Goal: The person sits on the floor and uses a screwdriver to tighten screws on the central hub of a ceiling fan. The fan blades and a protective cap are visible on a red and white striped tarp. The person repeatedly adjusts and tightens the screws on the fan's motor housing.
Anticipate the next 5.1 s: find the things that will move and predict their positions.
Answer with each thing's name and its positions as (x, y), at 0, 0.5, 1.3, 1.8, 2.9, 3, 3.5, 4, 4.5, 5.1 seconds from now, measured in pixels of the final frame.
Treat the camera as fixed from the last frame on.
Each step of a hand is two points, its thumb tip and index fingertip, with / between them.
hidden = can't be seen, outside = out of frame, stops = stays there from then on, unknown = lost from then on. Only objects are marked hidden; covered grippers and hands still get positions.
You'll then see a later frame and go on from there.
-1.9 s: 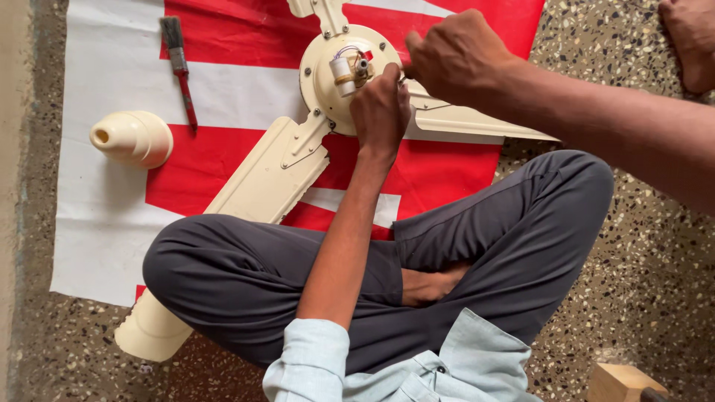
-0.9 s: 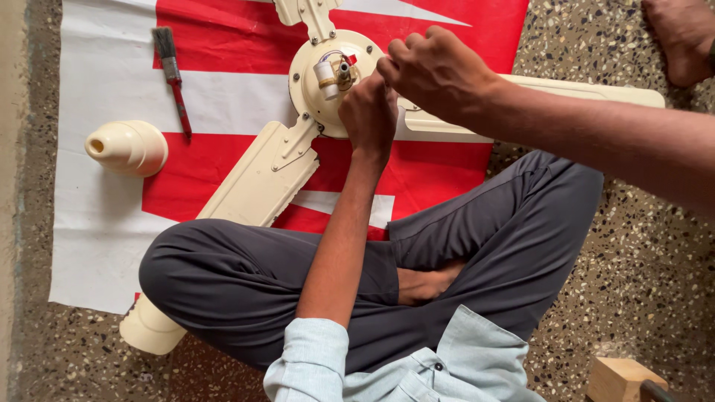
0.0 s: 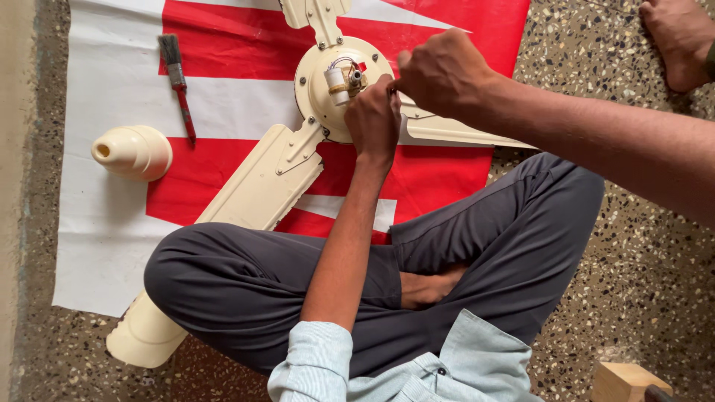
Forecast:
cream three-blade ceiling fan: (345, 89) (349, 88) (351, 88) (349, 87) (347, 85) (344, 85) (347, 79) (361, 68) (361, 66) (356, 49)
black-handled screwdriver: (394, 86) (400, 83) (408, 89) (402, 92) (405, 90) (405, 88) (402, 74) (481, 55) (511, 28) (509, 31)
left hand: (394, 90)/(391, 90) (397, 93)/(393, 94) (392, 112)/(392, 103) (392, 111)/(391, 106) (399, 113)/(395, 96) (394, 110)/(393, 92) (370, 108)/(349, 92) (323, 159)/(295, 105) (323, 161)/(300, 104) (307, 142)/(289, 81)
right hand: (404, 86)/(433, 71) (416, 80)/(423, 78) (428, 87)/(440, 87) (425, 92)/(440, 92) (424, 87)/(435, 86) (422, 84)/(436, 83) (419, 65)/(433, 75) (478, 68)/(504, 61) (504, 44)/(519, 52) (499, 38)/(511, 47)

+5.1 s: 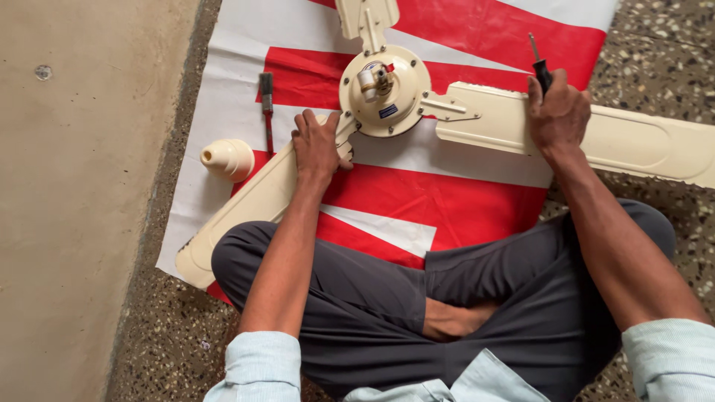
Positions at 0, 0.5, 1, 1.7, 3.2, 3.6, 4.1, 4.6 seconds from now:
cream three-blade ceiling fan: (385, 90) (381, 82) (373, 73) (372, 70) (375, 51) stops
black-handled screwdriver: (541, 69) (535, 57) (530, 46) (440, 62) hidden hidden hidden (425, 50)
left hand: (347, 166)/(335, 116) (347, 159)/(330, 106) (407, 112)/(408, 96) (419, 77)/(410, 77) (424, 60)/(421, 55) (426, 61)/(424, 59) (427, 55)/(424, 56) (427, 52)/(424, 53)
right hand: (529, 76)/(547, 84) (526, 71)/(542, 84) (524, 58)/(539, 57) (442, 65)/(449, 55) (429, 45)/(431, 39) (434, 50)/(441, 44) (438, 45)/(440, 37) (442, 40)/(439, 34)

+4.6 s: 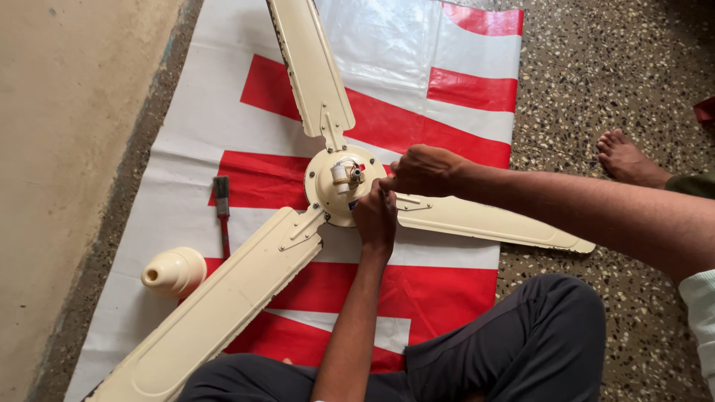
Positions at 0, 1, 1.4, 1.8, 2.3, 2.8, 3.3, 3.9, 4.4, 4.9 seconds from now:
right hand: (400, 178)/(397, 174) (400, 174)/(398, 168) (404, 170)/(403, 165) (399, 175)/(397, 172) (397, 184)/(404, 182) (391, 183)/(405, 181) (391, 183)/(395, 177) (397, 181)/(400, 176) (392, 182)/(402, 177) (405, 182)/(415, 183)

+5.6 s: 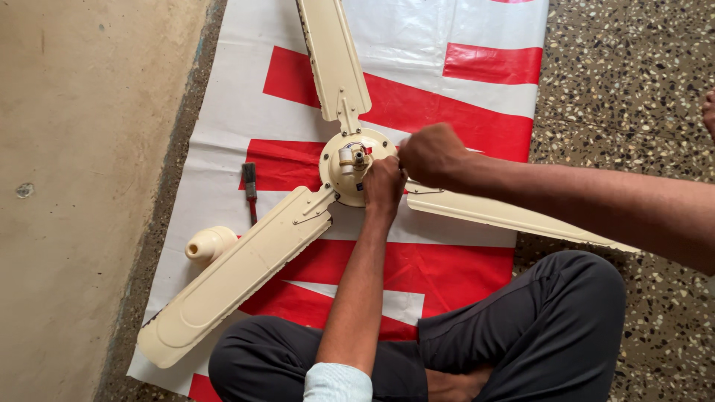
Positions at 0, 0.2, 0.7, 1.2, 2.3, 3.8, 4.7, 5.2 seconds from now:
right hand: (404, 155)/(419, 157) (406, 153)/(411, 145) (402, 153)/(404, 149) (403, 154)/(403, 148) (408, 155)/(424, 154) (405, 162)/(428, 168) (421, 173)/(420, 165) (423, 174)/(422, 168)

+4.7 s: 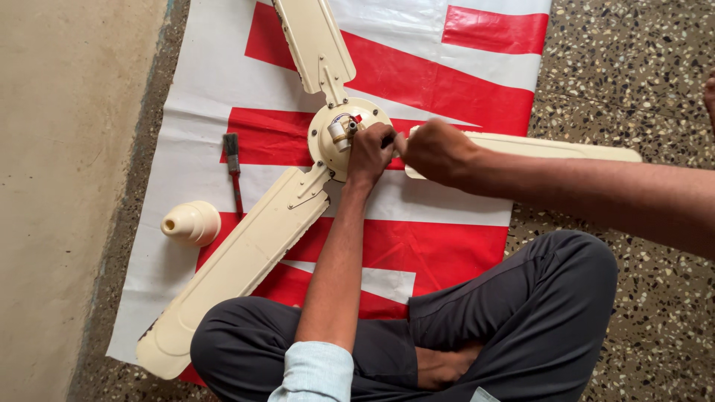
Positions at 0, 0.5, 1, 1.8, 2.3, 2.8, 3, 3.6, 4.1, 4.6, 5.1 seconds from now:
right hand: (417, 149)/(416, 140) (419, 151)/(418, 144) (410, 147)/(412, 142) (409, 134)/(424, 137) (409, 137)/(420, 140) (404, 137)/(417, 141) (401, 141)/(409, 140) (405, 139)/(416, 140) (405, 146)/(409, 143) (405, 138)/(410, 134) (404, 145)/(409, 138)

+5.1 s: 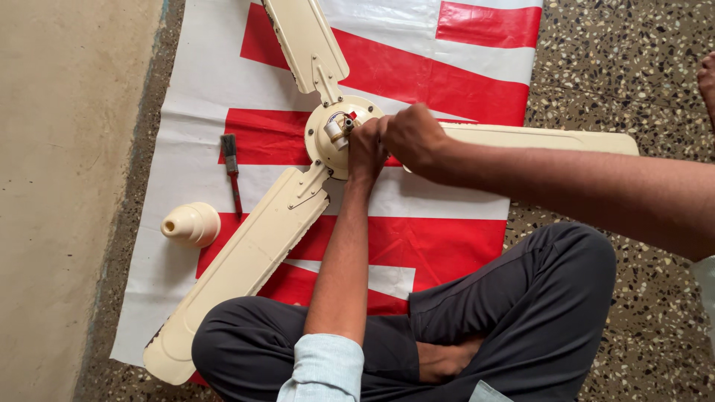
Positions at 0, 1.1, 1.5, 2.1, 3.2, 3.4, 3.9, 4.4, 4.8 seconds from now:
right hand: (402, 138)/(406, 131) (396, 135)/(404, 134) (394, 127)/(412, 134) (390, 130)/(412, 145) (403, 139)/(408, 135) (393, 137)/(399, 133) stops

